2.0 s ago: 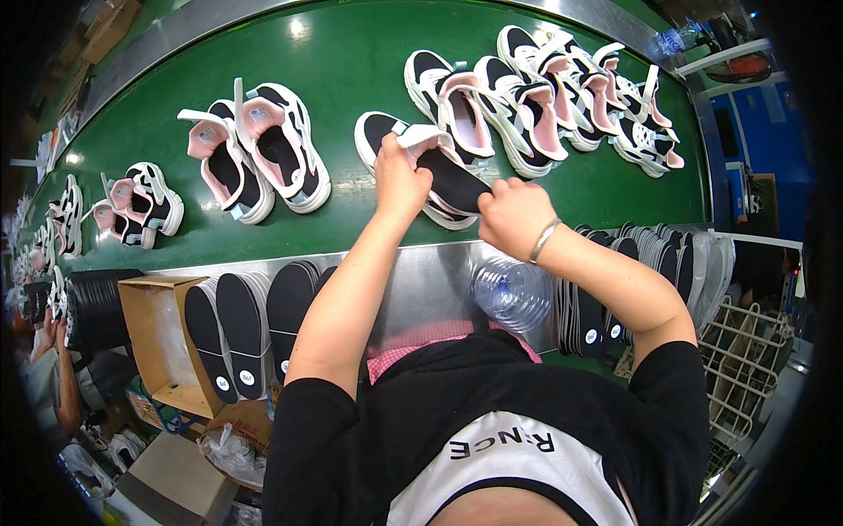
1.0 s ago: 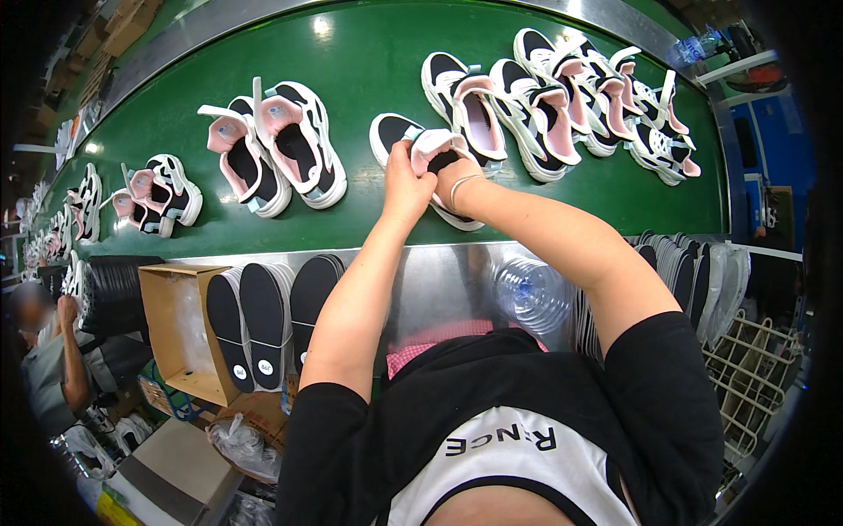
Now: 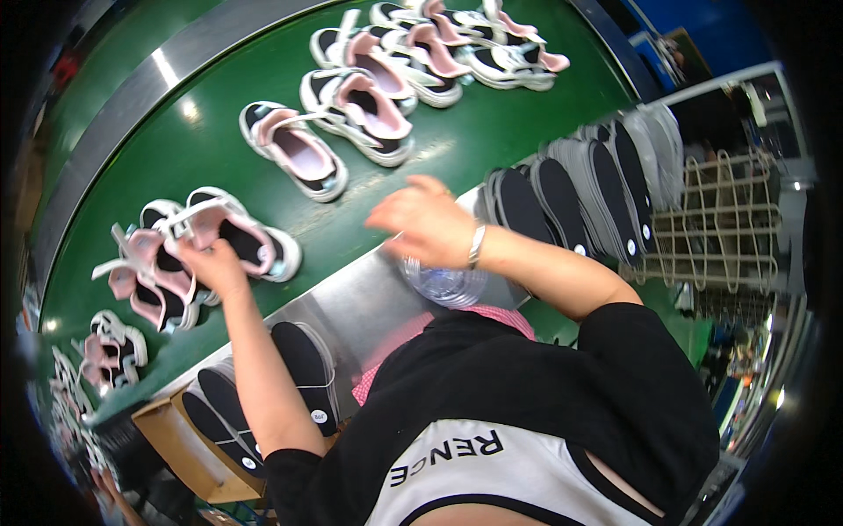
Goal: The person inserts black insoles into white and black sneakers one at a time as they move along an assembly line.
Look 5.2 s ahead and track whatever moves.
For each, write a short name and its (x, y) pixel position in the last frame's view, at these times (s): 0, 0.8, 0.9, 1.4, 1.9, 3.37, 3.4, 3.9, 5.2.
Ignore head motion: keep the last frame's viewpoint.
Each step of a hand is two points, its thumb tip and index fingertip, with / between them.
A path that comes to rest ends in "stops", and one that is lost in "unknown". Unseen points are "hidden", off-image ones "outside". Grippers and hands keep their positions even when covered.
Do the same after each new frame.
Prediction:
white and black sneaker: (294, 151) (324, 178) (324, 178) (332, 188) (337, 191) (342, 194) (341, 195) (346, 193) (269, 199)
black insole: hidden (553, 168) (515, 189) (359, 206) (364, 192) (362, 193) (362, 195) (377, 200) (273, 205)
left hand: (210, 240)/(186, 230) (326, 172)/(282, 151) (314, 160)/(286, 144) (306, 162)/(295, 169) (316, 178)/(308, 185) (319, 180)/(302, 186) (319, 180)/(302, 187) (325, 171)/(334, 170) (405, 159)/(389, 139)
right hand: (395, 247)/(372, 222) (568, 205)/(580, 197) (531, 199)/(534, 204) (361, 218)/(362, 211) (395, 208)/(394, 205) (403, 215)/(401, 211) (408, 217)/(405, 213) (351, 187)/(352, 195) (557, 234)/(572, 214)

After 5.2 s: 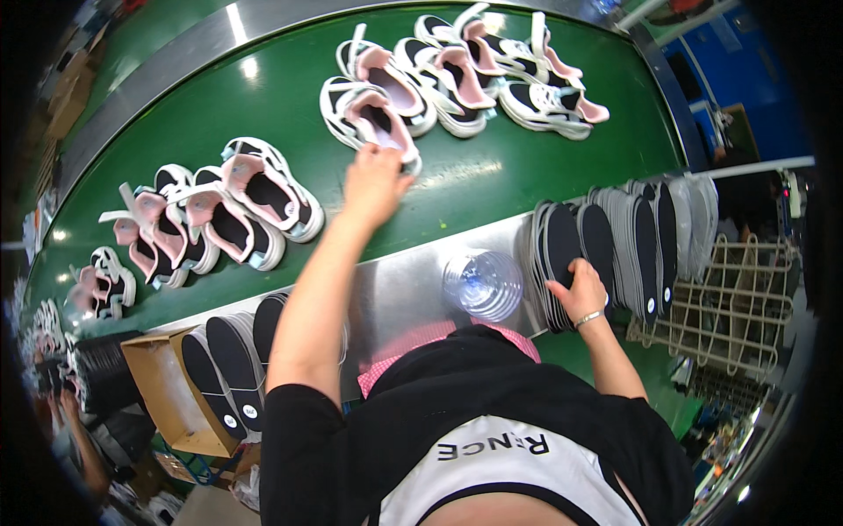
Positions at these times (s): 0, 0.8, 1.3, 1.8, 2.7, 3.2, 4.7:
white and black sneaker: (370, 125) (376, 166) (383, 171) (380, 172) (389, 169) (390, 175) (396, 183)
black insole: (562, 250) (398, 169) (415, 174) (401, 167) (409, 173) (418, 191) (412, 178)
left hand: (407, 178)/(395, 155) (361, 132)/(361, 140) (392, 167)/(371, 145) (386, 177)/(370, 151) (390, 169)/(377, 150) (388, 152)/(392, 162) (402, 190)/(397, 169)
right hand: (552, 285)/(572, 269) (421, 187)/(420, 180) (448, 197)/(446, 190) (401, 203)/(401, 193) (445, 215)/(439, 212) (399, 159)/(399, 171) (409, 191)/(405, 177)

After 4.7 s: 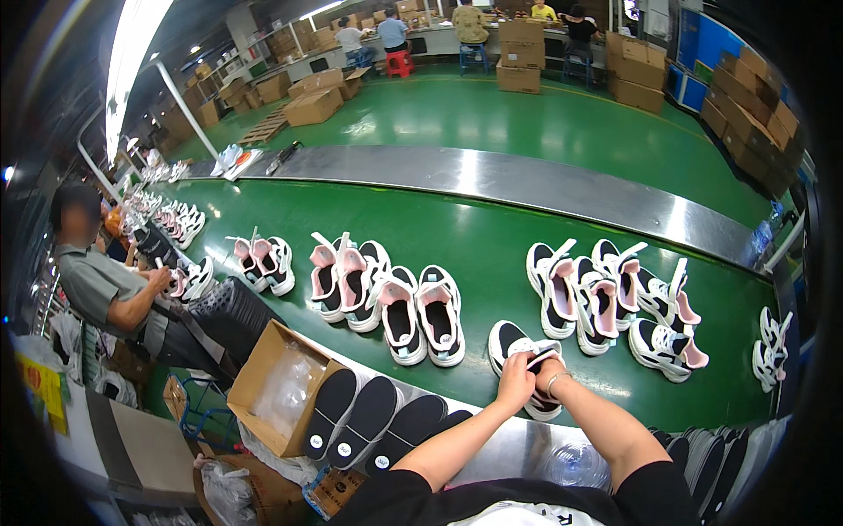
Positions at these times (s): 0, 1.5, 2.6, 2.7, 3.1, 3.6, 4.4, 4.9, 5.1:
white and black sneaker: (524, 366) (519, 366) (520, 369) (519, 370) (488, 339) stops
white and black sneaker: (552, 288) (552, 288) (552, 288) (552, 288) (552, 288) (552, 287) (600, 322) (604, 348) (610, 355)
white and black sneaker: (594, 306) (594, 306) (594, 306) (594, 306) (594, 306) (594, 306) (635, 333) (684, 379) (685, 382)
white and black sneaker: (618, 276) (618, 276) (618, 276) (618, 276) (618, 276) (618, 276) (653, 287) (709, 355) (707, 358)
white and black sneaker: (665, 350) (665, 350) (665, 350) (665, 350) (665, 350) (662, 352) (729, 355) stops
white and black sneaker: (665, 300) (665, 300) (665, 300) (665, 300) (665, 300) (660, 303) (742, 380) stops
black insole: (537, 368) (535, 372) (532, 382) (532, 382) (490, 348) stops
left hand: (526, 372)/(531, 355) (524, 365)/(518, 355) (518, 374)/(517, 358) (516, 373)/(515, 359) (474, 322)/(463, 306) (562, 331)/(561, 312) (601, 372)/(607, 357) (607, 400)/(610, 381) (605, 376)/(601, 354)
right hand: (530, 376)/(533, 365) (534, 394)/(534, 393) (544, 420)/(542, 417) (543, 420)/(539, 417) (639, 338)/(638, 329) (677, 348)/(679, 325) (643, 329)/(650, 305) (699, 375)/(702, 368) (704, 394)/(720, 374)

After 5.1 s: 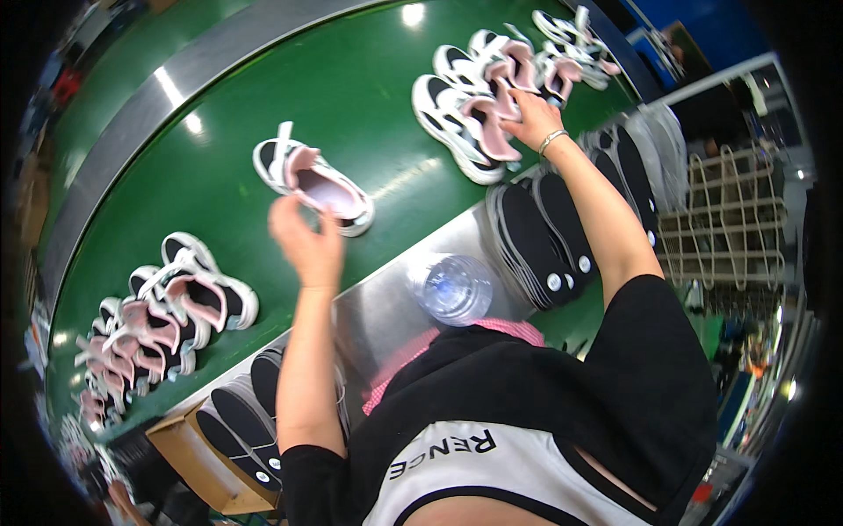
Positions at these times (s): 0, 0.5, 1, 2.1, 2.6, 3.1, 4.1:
white and black sneaker: (314, 185) (345, 193) (342, 196) (354, 192) stops
black insole: hidden (563, 209) (563, 209) (576, 205) (393, 199) (380, 194) (374, 184)
left hand: (331, 209)/(300, 195) (311, 171)/(293, 172) (310, 183)/(290, 180) (325, 170)/(318, 170) (342, 174)/(333, 177) (335, 178)/(325, 184) (338, 182)/(329, 187)
right hand: (504, 123)/(511, 92) (564, 244)/(578, 227) (542, 291)/(555, 244) (578, 231)/(594, 209) (389, 205)/(396, 197) (412, 211)/(412, 209) (385, 210)/(382, 201)

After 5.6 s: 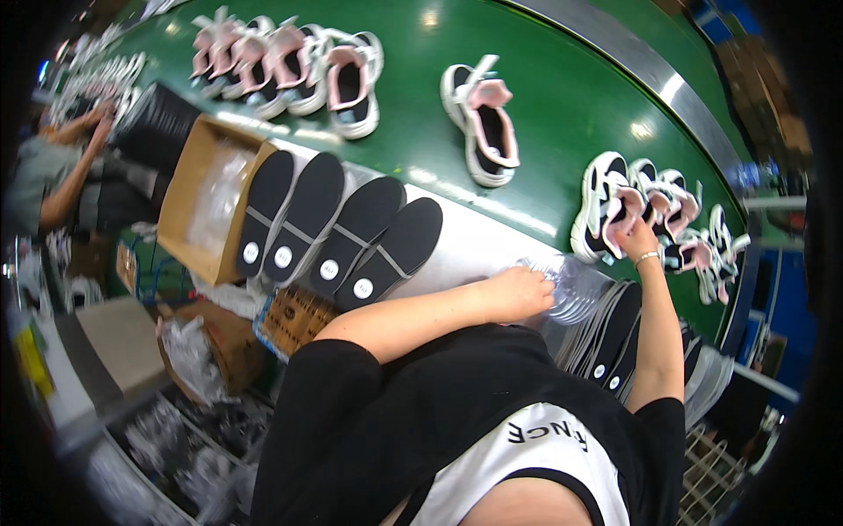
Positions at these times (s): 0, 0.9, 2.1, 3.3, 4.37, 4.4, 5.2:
white and black sneaker: (605, 206) (526, 270) (563, 289) (562, 292) (576, 299) (577, 299) (598, 312)
white and black sneaker: (645, 197) (603, 313) (638, 337) stops
black insole: hidden (623, 330) (628, 324) (580, 312) (582, 299) (585, 300) (603, 330)
clear plastic bottle: (564, 289) (287, 208) stops
left hand: (531, 308)/(534, 302) (507, 309)/(482, 262) (576, 270)/(572, 258) (579, 257)/(564, 261) (560, 290)/(574, 257) (561, 290)/(575, 258) (575, 282)/(584, 266)
right hand: (618, 232)/(630, 226) (553, 350)/(562, 339) (603, 334)/(626, 331) (555, 322)/(554, 318) (547, 313)/(544, 305) (549, 312)/(546, 305) (549, 345)/(552, 334)

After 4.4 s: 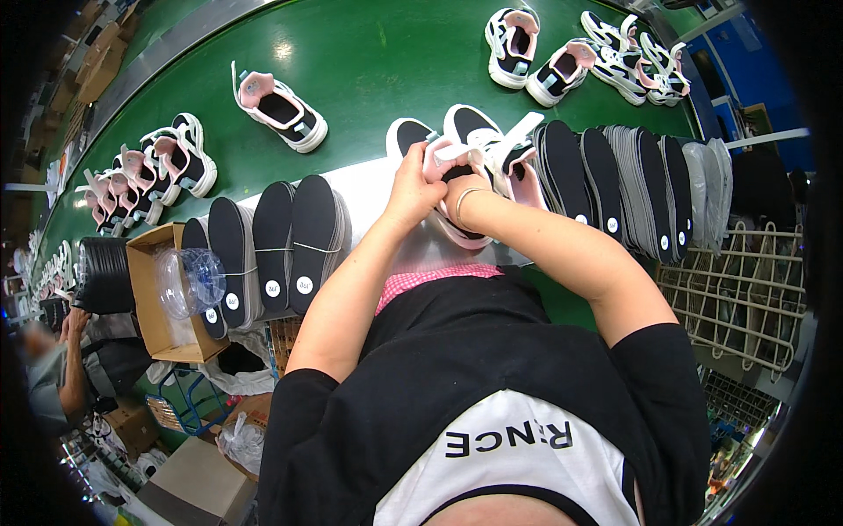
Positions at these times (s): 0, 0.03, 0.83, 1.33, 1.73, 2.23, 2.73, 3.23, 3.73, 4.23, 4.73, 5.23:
white and black sneaker: (435, 178) (436, 177) (460, 172) (463, 154) stops
white and black sneaker: (498, 155) (498, 155) (498, 155) (543, 171) (533, 175) (534, 178) (531, 174) (533, 168) (542, 170) (544, 172) (563, 171) (547, 171)
black insole: (457, 174) (458, 173) (478, 186) (477, 177) (477, 168) stops
black insole: (602, 181) (602, 181) (602, 181) (602, 181) (609, 171) (572, 221) (552, 196) (534, 182) (542, 180) (544, 189) (567, 202) (554, 209)
left hand: (441, 182)/(433, 145) (442, 181)/(435, 145) (451, 165)/(451, 144) (458, 163)/(459, 122) (521, 157)/(504, 148) (519, 156)/(503, 156) (510, 158)/(498, 150) (517, 160)/(505, 150) (521, 159)/(509, 149) (525, 156)/(511, 151) (543, 154)/(542, 168) (547, 185)/(545, 178)
right hand: (460, 212)/(456, 208) (460, 210)/(457, 206) (474, 241)/(475, 228) (537, 240)/(539, 222) (601, 198)/(617, 192) (561, 231)/(563, 244) (559, 237)/(563, 226) (521, 209)/(523, 201) (538, 214)/(531, 201) (554, 237)/(546, 232) (546, 177)/(542, 188) (565, 191)/(551, 195)

